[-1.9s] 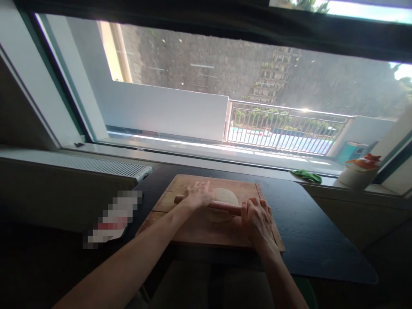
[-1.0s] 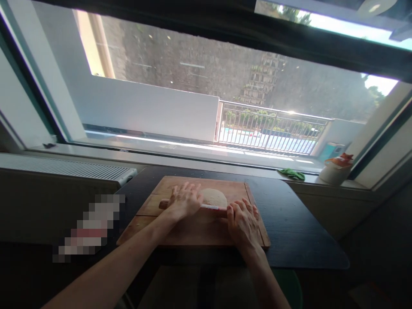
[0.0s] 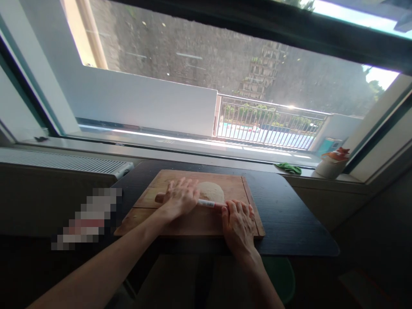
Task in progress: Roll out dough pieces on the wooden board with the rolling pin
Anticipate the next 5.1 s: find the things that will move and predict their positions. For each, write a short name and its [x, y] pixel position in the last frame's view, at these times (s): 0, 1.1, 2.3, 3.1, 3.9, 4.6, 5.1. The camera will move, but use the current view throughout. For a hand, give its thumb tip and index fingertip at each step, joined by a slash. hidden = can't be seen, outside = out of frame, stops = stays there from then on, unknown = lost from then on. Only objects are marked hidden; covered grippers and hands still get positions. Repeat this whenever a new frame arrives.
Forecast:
wooden rolling pin: [203, 203] [201, 214] [197, 204] [198, 209] [192, 212] [198, 218] [199, 223]
left hand: [197, 191]/[198, 183] [191, 203]/[194, 194] [200, 199]/[198, 194] [205, 209]/[201, 196] [182, 228]/[179, 215] [187, 241]/[187, 226] [187, 244]/[191, 226]
right hand: [227, 209]/[225, 206] [224, 221]/[223, 210] [215, 181]/[218, 184] [215, 182]/[218, 181] [216, 179]/[216, 180] [217, 180]/[219, 182] [218, 182]/[220, 185]

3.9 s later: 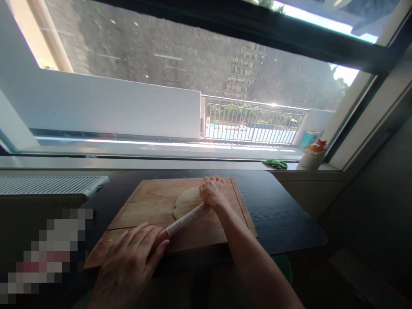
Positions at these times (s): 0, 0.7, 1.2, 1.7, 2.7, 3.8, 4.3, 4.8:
wooden rolling pin: [179, 224] [186, 230] [187, 235] [180, 228] [178, 228] [184, 215] [188, 215] [188, 218]
left hand: [167, 246]/[164, 230] [173, 260]/[174, 242] [173, 263]/[177, 242] [164, 249]/[163, 233] [158, 242]/[162, 229] [165, 201]/[169, 196] [188, 182]/[187, 180] unknown
right hand: [203, 184]/[204, 185] [204, 185]/[208, 187] [206, 188]/[208, 190] [193, 188]/[199, 181] [205, 188]/[208, 185] [197, 215]/[196, 209] [200, 241]/[197, 225] [200, 249]/[197, 228]

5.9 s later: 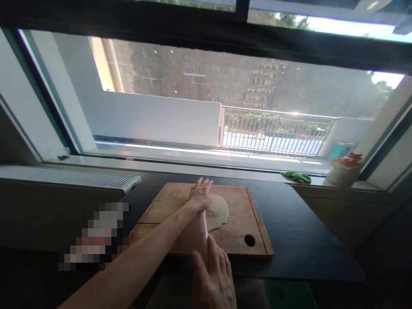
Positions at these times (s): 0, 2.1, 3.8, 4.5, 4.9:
wooden rolling pin: [203, 225] [205, 226] [211, 217] [207, 222] [207, 215]
right hand: [202, 267]/[193, 252] [221, 257]/[209, 244] [239, 225]/[234, 227] [234, 233]/[229, 230] [237, 219]/[233, 224]

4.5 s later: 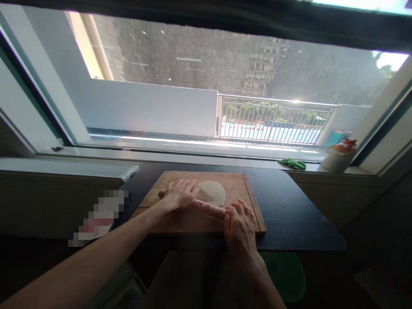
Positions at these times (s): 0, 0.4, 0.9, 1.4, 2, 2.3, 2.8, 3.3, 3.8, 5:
wooden rolling pin: [203, 206] [204, 200] [202, 204] [199, 193] [188, 195] [186, 195] [180, 195] [184, 197] [184, 192] [189, 195]
left hand: [196, 190]/[195, 182] [201, 183]/[196, 174] [194, 188]/[191, 181] [190, 182]/[190, 183] [179, 202]/[175, 203] [176, 199]/[173, 203] [170, 201]/[169, 198] [173, 203]/[175, 200] [180, 194]/[178, 193] [183, 201]/[185, 192]
right hand: [229, 214]/[225, 212] [232, 202]/[229, 206] [231, 201]/[228, 204] [221, 168]/[221, 171] [202, 167]/[202, 170] [198, 168]/[197, 171] [190, 173]/[191, 174] [194, 175]/[195, 175] [190, 174]/[192, 173] [194, 175]/[195, 174]

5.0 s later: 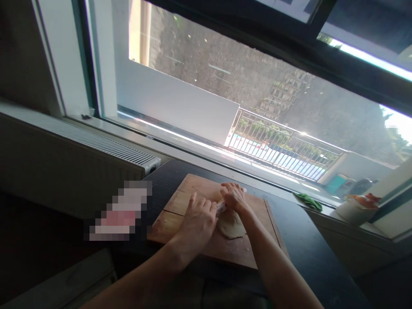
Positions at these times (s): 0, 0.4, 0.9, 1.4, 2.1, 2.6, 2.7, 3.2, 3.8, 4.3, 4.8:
wooden rolling pin: [216, 209] [210, 205] [216, 208] [211, 207] [213, 204] [217, 193] [218, 196] [216, 191] [216, 197] [216, 195] [215, 192]
left hand: [217, 216]/[218, 206] [211, 209]/[205, 207] [216, 217]/[215, 207] [210, 213]/[208, 209] [212, 210]/[211, 202] [211, 193]/[209, 192] [212, 193]/[209, 194] [218, 181]/[213, 182] [220, 190]/[215, 193] [219, 188]/[215, 189] [224, 184]/[219, 187]
right hand: [223, 187]/[221, 186] [209, 180]/[215, 177] [219, 185]/[219, 183] [213, 185]/[215, 188] [230, 185]/[228, 188] [234, 191]/[232, 194] [238, 197]/[235, 196] [235, 186]/[234, 189] [235, 191]/[234, 195] [236, 190]/[234, 195] [237, 186]/[235, 189]

